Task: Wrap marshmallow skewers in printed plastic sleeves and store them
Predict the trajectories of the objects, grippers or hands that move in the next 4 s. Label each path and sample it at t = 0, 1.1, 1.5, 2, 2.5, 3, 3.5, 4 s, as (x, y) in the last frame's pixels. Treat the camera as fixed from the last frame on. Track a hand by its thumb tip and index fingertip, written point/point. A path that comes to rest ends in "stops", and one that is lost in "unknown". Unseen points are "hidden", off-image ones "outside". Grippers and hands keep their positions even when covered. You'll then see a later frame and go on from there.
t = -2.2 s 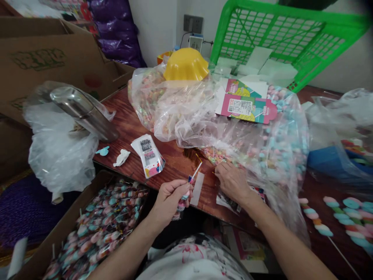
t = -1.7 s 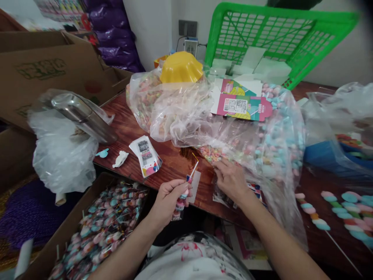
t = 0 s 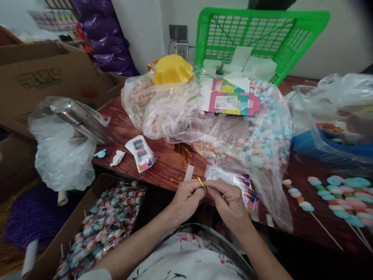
marshmallow skewer in printed sleeve: hidden (205, 221) (207, 243) hidden hidden hidden hidden hidden
gold twist tie: (201, 182) (218, 204) hidden hidden hidden hidden hidden hidden
left hand: (206, 189)/(206, 201) (226, 216)/(217, 222) (229, 267)/(223, 259) (240, 194)/(234, 189) (251, 202)/(255, 164) (146, 207)/(151, 203) (233, 201)/(239, 198) (231, 190)/(234, 193)
right hand: (209, 187)/(200, 185) (229, 214)/(222, 218) (245, 260)/(229, 249) (246, 198)/(244, 201) (239, 191)/(245, 203) (216, 224)/(212, 225) outside/(366, 228) (351, 216)/(344, 208)

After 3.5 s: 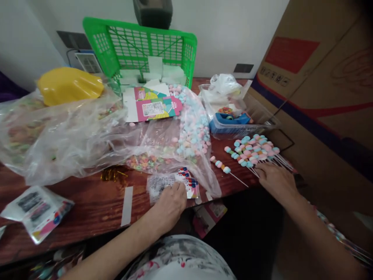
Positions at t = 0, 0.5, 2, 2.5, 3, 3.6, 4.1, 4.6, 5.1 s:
marshmallow skewer with blue end: hidden hidden hidden hidden (252, 169) (203, 193) (192, 195) (182, 200) (165, 223)
printed plastic sleeve: hidden hidden (178, 186) (177, 189) (178, 189) (173, 193) (172, 195) (176, 201) (163, 225)
left hand: (178, 203)/(184, 196) (172, 195)/(177, 196) (169, 191)/(173, 193) (172, 191)/(175, 193) (171, 191)/(172, 192) (173, 192)/(174, 195) (177, 202)/(178, 186) (185, 207)/(180, 201) (179, 204)/(180, 203)
right hand: (257, 169)/(254, 170) (249, 166)/(246, 162) unknown

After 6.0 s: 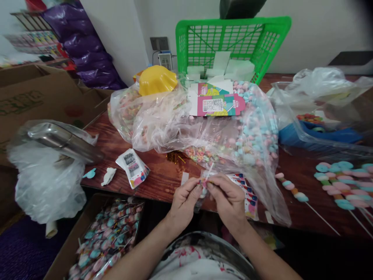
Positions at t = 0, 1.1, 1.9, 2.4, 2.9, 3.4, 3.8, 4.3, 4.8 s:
marshmallow skewer with blue end: (202, 191) (179, 227) (162, 215) (153, 208) (173, 199) (190, 198) (194, 193) (196, 216) (199, 228)
printed plastic sleeve: (202, 194) (178, 228) (161, 217) (152, 211) (172, 201) (190, 199) (193, 194) (194, 219) (198, 227)
gold twist tie: hidden hidden hidden hidden (173, 172) (189, 179) (197, 181) (212, 198) hidden
left hand: (202, 187)/(207, 183) (201, 210)/(196, 222) (173, 204)/(174, 216) (159, 189)/(163, 197) (181, 180)/(184, 187) (194, 183)/(196, 193) (197, 181)/(198, 194) (210, 207)/(211, 213) (213, 234)/(216, 234)
right hand: (212, 182)/(207, 184) (205, 200)/(202, 206) (179, 191)/(184, 198) (189, 157)/(187, 160) (192, 177)/(175, 176) (206, 189)/(189, 177) (208, 188)/(209, 182) (218, 206)/(216, 212) (227, 237)/(223, 239)

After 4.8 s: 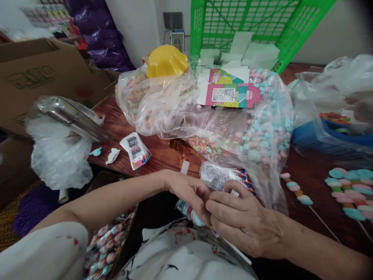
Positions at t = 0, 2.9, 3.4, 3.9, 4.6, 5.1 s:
marshmallow skewer with pink end: hidden (361, 215) (331, 219) (335, 227) (280, 206) (276, 208)
left hand: (204, 221)/(207, 221) (229, 185)/(229, 189) (229, 185)/(229, 187) (228, 182)/(228, 188) (232, 186)/(234, 190) (232, 187)/(233, 190)
right hand: (218, 225)/(214, 226) outside (369, 239)/(352, 241) outside (328, 238)/(317, 229) (328, 250)/(318, 243)

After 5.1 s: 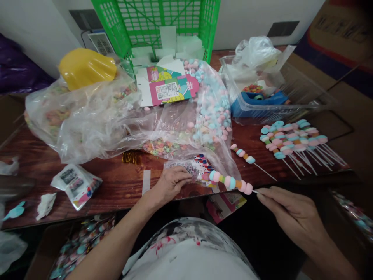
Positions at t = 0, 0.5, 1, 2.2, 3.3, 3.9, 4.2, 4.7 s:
marshmallow skewer with pink end: (228, 182) (224, 187) (208, 181) (197, 185) (190, 184) (195, 198) (195, 201) (189, 203)
printed plastic sleeve: (194, 176) (195, 179) (192, 179) (195, 186) (186, 183) (192, 199) (192, 202) (187, 203)
left hand: (192, 180)/(195, 182) (190, 180)/(196, 182) (195, 185)/(199, 168) (211, 195)/(197, 188) (186, 187)/(186, 181) (204, 220)/(198, 209) (209, 226)/(200, 212) (204, 223)/(195, 211)
right hand: (264, 198)/(257, 197) (259, 197)/(248, 192) (242, 189)/(229, 185) (217, 189)/(214, 195) (217, 181)/(218, 192) (224, 190)/(218, 192) (224, 188)/(222, 196) (215, 196)/(205, 196)

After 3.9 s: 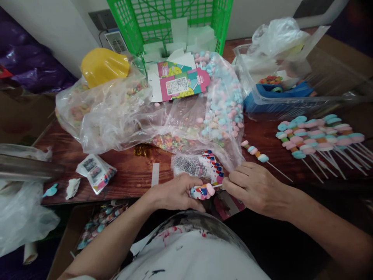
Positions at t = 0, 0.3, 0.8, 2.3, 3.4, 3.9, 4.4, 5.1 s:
marshmallow skewer with pink end: (200, 191) (200, 195) (194, 196) (199, 198) (177, 182) (169, 183) (151, 211) (158, 215)
printed plastic sleeve: (198, 192) (197, 195) (192, 196) (196, 199) (177, 182) (169, 183) (150, 214) (156, 217)
left hand: (209, 213)/(203, 203) (213, 220)/(205, 206) (209, 216)/(200, 204) (199, 221)/(200, 207) (176, 174)/(188, 175) (169, 185)/(179, 183) (164, 189)/(162, 196) (176, 212)/(167, 219)
right hand: (231, 186)/(225, 188) (231, 184)/(228, 192) (221, 191)/(211, 191) (238, 193)/(224, 196) (190, 176)/(181, 177) unknown

